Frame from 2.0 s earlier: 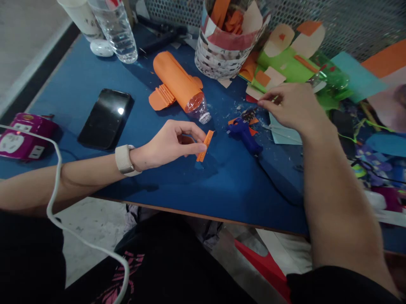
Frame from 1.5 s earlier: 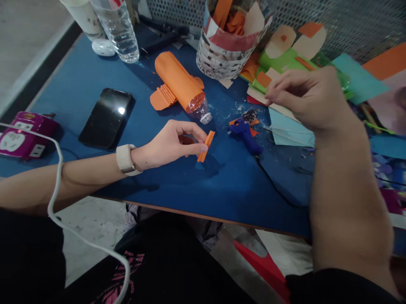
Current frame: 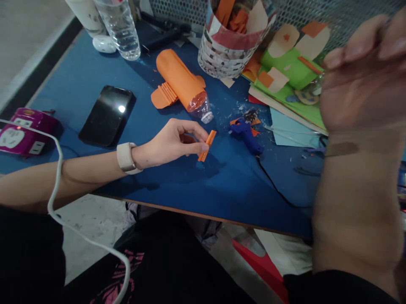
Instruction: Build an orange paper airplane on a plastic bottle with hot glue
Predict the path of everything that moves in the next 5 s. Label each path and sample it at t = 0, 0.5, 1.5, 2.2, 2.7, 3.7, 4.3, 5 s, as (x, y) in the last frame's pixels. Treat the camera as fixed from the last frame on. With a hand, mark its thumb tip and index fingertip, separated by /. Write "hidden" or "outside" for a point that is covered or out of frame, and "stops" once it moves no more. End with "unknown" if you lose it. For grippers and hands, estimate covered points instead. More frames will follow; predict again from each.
folded orange paper strip: (207, 146) (206, 140) (206, 129) (205, 132) (207, 133) (209, 135) stops
left hand: (222, 154)/(206, 146) (222, 147)/(204, 141) (218, 131)/(199, 128) (213, 142)/(211, 135) (210, 141)/(213, 134) (212, 143)/(218, 135) (213, 141)/(215, 133) (212, 141)/(220, 133)
right hand: (262, 70)/(266, 67) (214, 147)/(217, 145) (202, 137)/(209, 136) (209, 137)/(209, 136) (206, 141)/(210, 133) (211, 136)/(213, 132) (213, 133)/(214, 131) (213, 134)/(217, 131)

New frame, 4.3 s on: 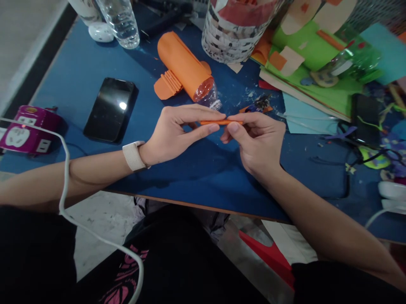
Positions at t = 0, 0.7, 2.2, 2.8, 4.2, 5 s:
folded orange paper strip: (221, 122) (222, 123) (225, 120) (227, 119) (213, 129) (215, 127)
left hand: (225, 130)/(226, 122) (225, 131)/(231, 122) (218, 125)/(225, 117) (221, 125)/(215, 118) (221, 137)/(226, 128) (224, 133)/(214, 128)
right hand: (225, 122)/(224, 120) (225, 122)/(227, 120) (230, 116)/(237, 120) (233, 116)/(241, 121) (220, 125)/(233, 128) (222, 121)/(233, 128)

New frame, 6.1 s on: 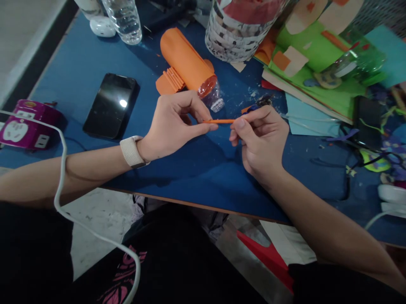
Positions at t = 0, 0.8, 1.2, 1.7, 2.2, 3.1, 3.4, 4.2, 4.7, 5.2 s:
folded orange paper strip: (223, 122) (201, 142) (208, 145) (220, 148) stops
left hand: (225, 130)/(205, 122) (214, 102)/(219, 102) (223, 105)/(234, 119) (223, 112)/(242, 123) (230, 118)/(243, 129) (228, 115)/(243, 127) (223, 106)/(243, 125) (226, 126)/(232, 124) (218, 137)/(229, 140) (212, 162)/(235, 169)
right hand: (233, 118)/(238, 124) (205, 144)/(210, 146) (224, 128)/(230, 129) (225, 126)/(233, 122) (234, 119)/(231, 126) (220, 126)/(235, 116) (230, 121)/(230, 124) (242, 120)/(228, 121) (290, 82)/(276, 88) (276, 89)/(278, 88)

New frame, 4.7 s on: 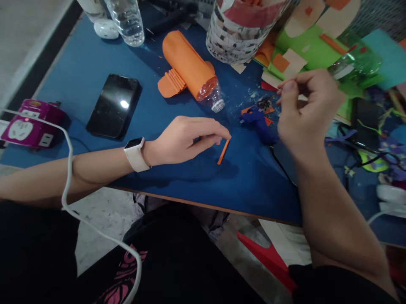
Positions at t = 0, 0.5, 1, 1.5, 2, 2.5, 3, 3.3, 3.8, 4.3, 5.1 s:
folded orange paper strip: (224, 151) (224, 151) (224, 151) (224, 151) (224, 151) (224, 151) (224, 151) (224, 151) (224, 151) (224, 151) (224, 136)
left hand: (219, 137)/(229, 139) (213, 162)/(235, 168) (211, 160)/(220, 167) (212, 161)/(222, 167) (212, 161)/(222, 168) (212, 161)/(222, 168) (212, 160)/(221, 167) (212, 160)/(220, 167) (209, 153)/(220, 163) (204, 131)/(225, 121) (217, 138)/(216, 133)
right hand: (289, 84)/(275, 90) (275, 91)/(277, 90) (277, 98)/(273, 92) (280, 101)/(273, 90) (277, 104)/(273, 91) (277, 104)/(272, 92) (278, 103)/(272, 92) (282, 101)/(278, 90) (282, 90)/(277, 84) (236, 125)/(237, 128) (220, 137)/(215, 136)

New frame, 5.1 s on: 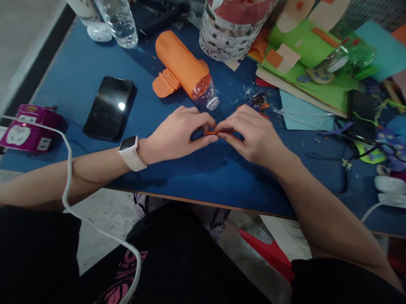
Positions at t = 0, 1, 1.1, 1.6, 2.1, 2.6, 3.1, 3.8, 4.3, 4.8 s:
folded orange paper strip: (219, 133) (223, 129) (222, 129) (221, 129) (220, 129) (217, 135) (211, 149) stops
left hand: (213, 136)/(212, 131) (215, 130)/(216, 130) (215, 131)/(216, 131) (214, 129)/(216, 131) (215, 132)/(219, 133) (218, 137)/(232, 116) (217, 138)/(234, 99) (214, 126)/(243, 95) (200, 89)/(230, 94) (205, 145)/(206, 151)
right hand: (216, 135)/(211, 133) (221, 133)/(217, 127) (220, 133)/(216, 128) (222, 132)/(217, 133) (222, 131)/(218, 133) (217, 138)/(217, 138) (213, 133)/(218, 125) (215, 126)/(215, 128) (238, 104)/(237, 114) (279, 93)/(277, 80)

